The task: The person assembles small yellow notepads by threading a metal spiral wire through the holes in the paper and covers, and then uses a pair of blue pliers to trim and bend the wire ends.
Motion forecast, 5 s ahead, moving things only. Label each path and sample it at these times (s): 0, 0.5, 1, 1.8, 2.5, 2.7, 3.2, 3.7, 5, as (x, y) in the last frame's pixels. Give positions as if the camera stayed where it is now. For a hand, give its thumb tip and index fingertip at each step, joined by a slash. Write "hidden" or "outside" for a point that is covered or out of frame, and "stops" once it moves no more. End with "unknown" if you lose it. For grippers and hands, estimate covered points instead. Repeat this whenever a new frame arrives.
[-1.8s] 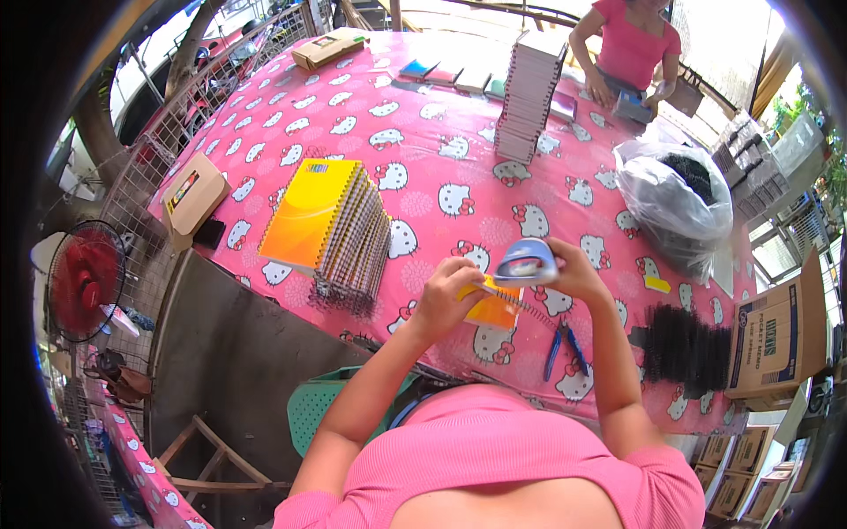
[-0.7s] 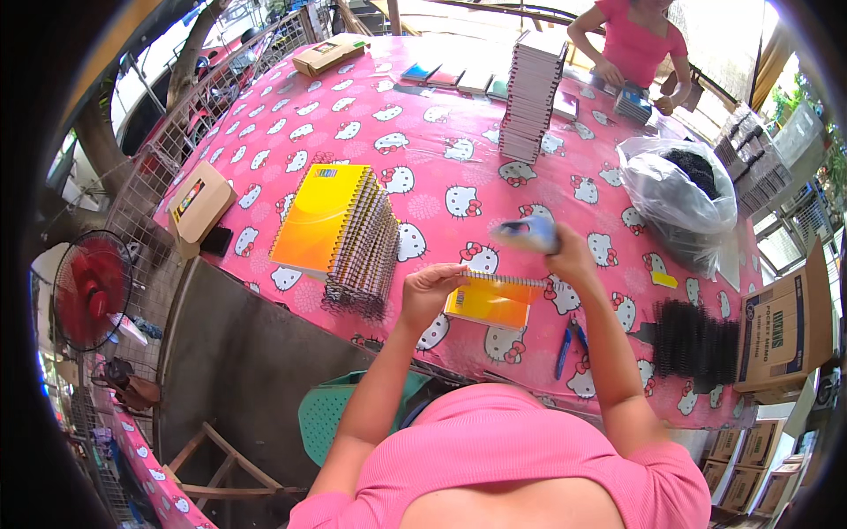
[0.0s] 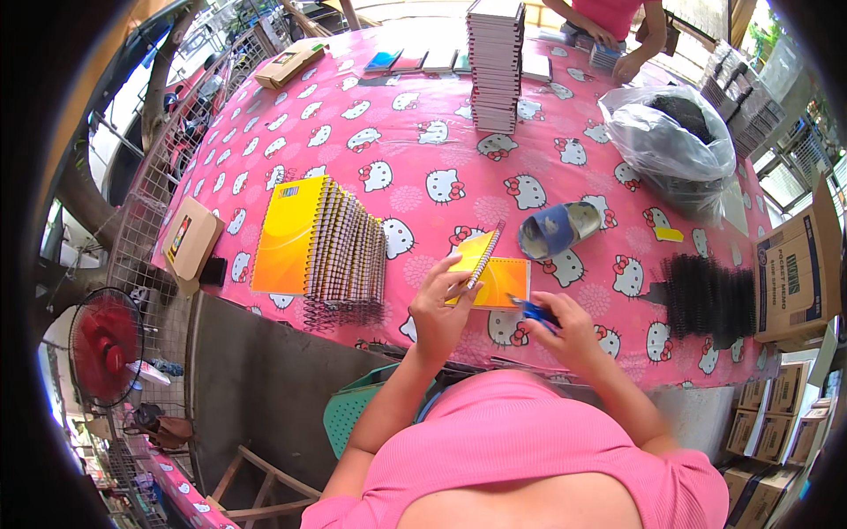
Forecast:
blue slide sandal: (559, 229) (559, 229) (559, 229) (559, 229) (559, 229) (559, 229) (559, 229) (559, 229) (533, 240)
blue pliers: (535, 313) (499, 321) (618, 313) stops
small yellow notepad: (472, 262) (476, 264) (285, 231) stops
small yellow notepad: (506, 283) (506, 283) (506, 283) (468, 277) (479, 284) (478, 284) (483, 288) (481, 289) (489, 288)
black spiral wire: (484, 258) (490, 262) (259, 227) stops
black spiral wire: hidden hidden hidden hidden (535, 276) (527, 285) (518, 286) stops
left hand: (473, 284)/(468, 274) (467, 291)/(462, 288) (242, 268)/(244, 264) (498, 287)/(510, 272) (508, 292)/(510, 287) (508, 292)/(508, 282) (498, 292)/(496, 280) (499, 293)/(495, 277) (480, 283)/(469, 259)
right hand: (531, 323)/(539, 296) (512, 308)/(502, 308) (527, 283)/(542, 271) (603, 280)/(612, 266) (539, 286)/(537, 271) (533, 292)/(530, 280) (521, 290)/(528, 279) (520, 291)/(523, 285) (547, 259)/(539, 239)

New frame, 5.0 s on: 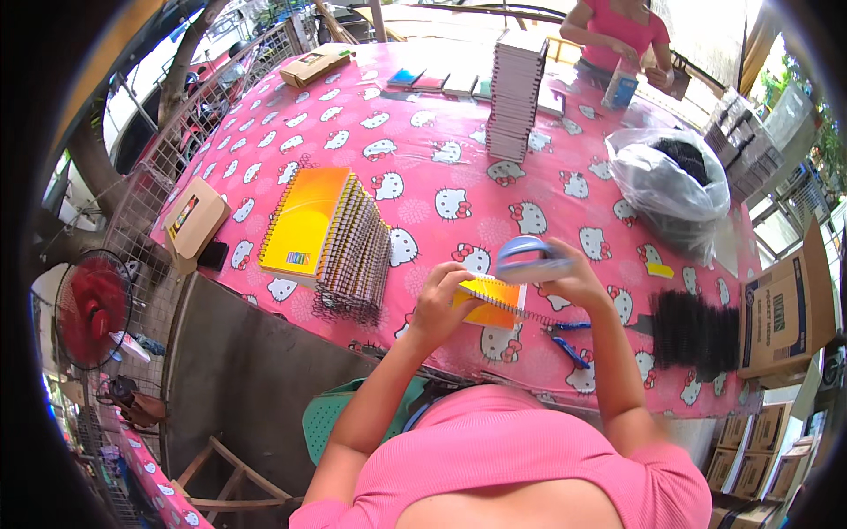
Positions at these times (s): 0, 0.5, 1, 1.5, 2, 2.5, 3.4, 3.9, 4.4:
blue slide sandal: (531, 261) (493, 267) (549, 257) stops
blue pliers: (565, 340) (565, 340) (563, 327) (505, 322) (504, 351) (573, 337) stops
small yellow notepad: (486, 302) (476, 305) (472, 269) (472, 282) (481, 284) (472, 304) (304, 222) stops
black spiral wire: (513, 309) (509, 303) (485, 266) (486, 286) (494, 289) (449, 272) (329, 228) stops
left hand: (476, 298)/(469, 273) (445, 289)/(447, 277) (467, 297)/(465, 287) (472, 308)/(470, 298) (472, 309)/(477, 302) (473, 320)/(472, 307) (208, 454)/(198, 399) (444, 285)/(422, 257) (468, 295)/(463, 262)
right hand: (542, 280)/(535, 262) (518, 277)/(507, 251) (565, 330)/(576, 300) (502, 340)/(513, 308) (510, 335)/(500, 341) (494, 331)/(480, 293) (512, 277)/(533, 259) (518, 304)/(545, 274) (500, 304)/(509, 292)

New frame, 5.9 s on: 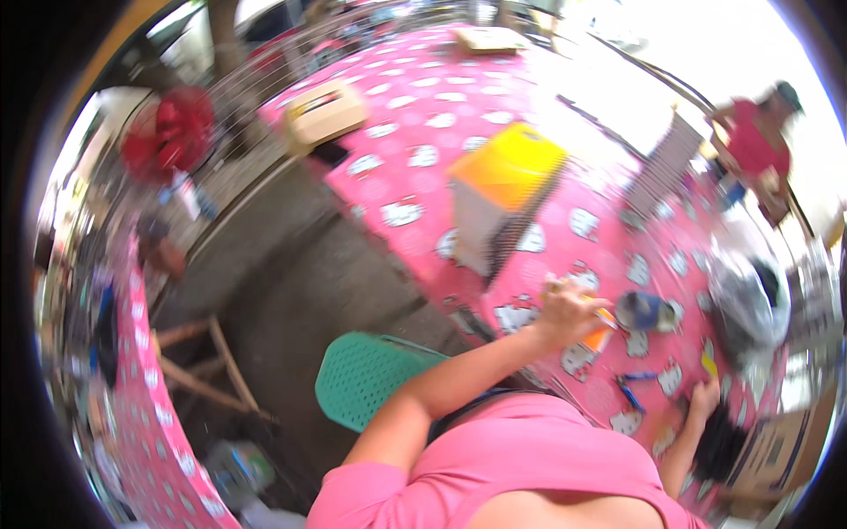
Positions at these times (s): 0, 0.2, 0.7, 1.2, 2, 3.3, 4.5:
blue slide sandal: (646, 312) (646, 312) (646, 312) (646, 312) (641, 312) (609, 292) (642, 306)
small yellow notepad: (590, 315) (590, 298) (604, 306) (602, 307) (592, 313) (579, 319) (595, 283)
black spiral wire: hidden hidden (595, 333) (602, 330) (604, 345) (589, 331) (596, 289)
left hand: (602, 319)/(599, 309) (588, 324)/(585, 318) (589, 326)/(587, 316) (587, 325)/(589, 311) (580, 329)/(583, 314) (558, 298)/(561, 285) (586, 301)/(582, 295)
right hand: (700, 379)/(707, 369) (662, 350)/(662, 337) (612, 333)/(607, 321) (609, 333)/(609, 324) (642, 326)/(659, 304) (616, 316)/(621, 298) (630, 375)/(652, 345)

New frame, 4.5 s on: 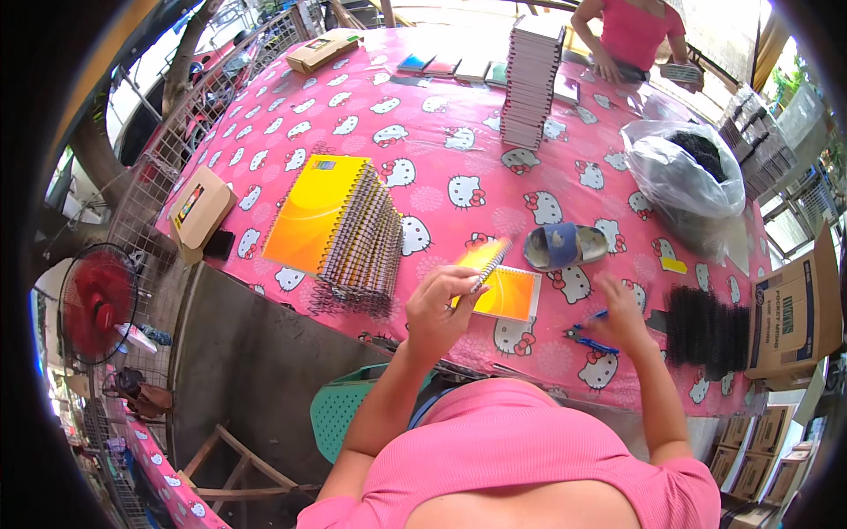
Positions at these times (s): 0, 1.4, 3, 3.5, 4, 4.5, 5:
blue slide sandal: (565, 246) (565, 246) (565, 246) (565, 246) (565, 246) (617, 258) (550, 277)
small yellow notepad: (482, 262) (315, 205) stops
black spiral wire: (492, 262) (285, 192) stops
black spiral wire: hidden hidden (538, 297) (535, 294) (528, 296) (551, 310) hidden
left hand: (480, 284)/(470, 283) (255, 229)/(250, 232) (514, 298)/(514, 289) (513, 295)/(507, 284) (509, 299)/(507, 287) (512, 303)/(504, 287) (515, 300)/(510, 262)
right hand: (587, 317)/(597, 278) (528, 293)/(543, 284) (539, 303)/(538, 292) (534, 297)/(539, 287) (526, 303)/(534, 288) (577, 277)/(578, 254) (560, 284)/(558, 262)

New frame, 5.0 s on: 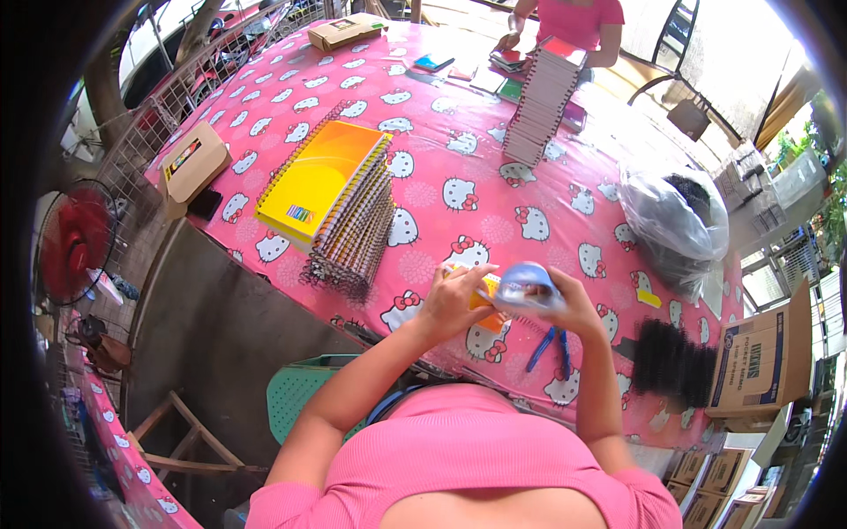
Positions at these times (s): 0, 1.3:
blue slide sandal: (528, 290) (492, 261)
left hand: (491, 306)/(492, 268) (450, 276)/(453, 261)
right hand: (536, 297)/(537, 276) (507, 281)/(501, 251)

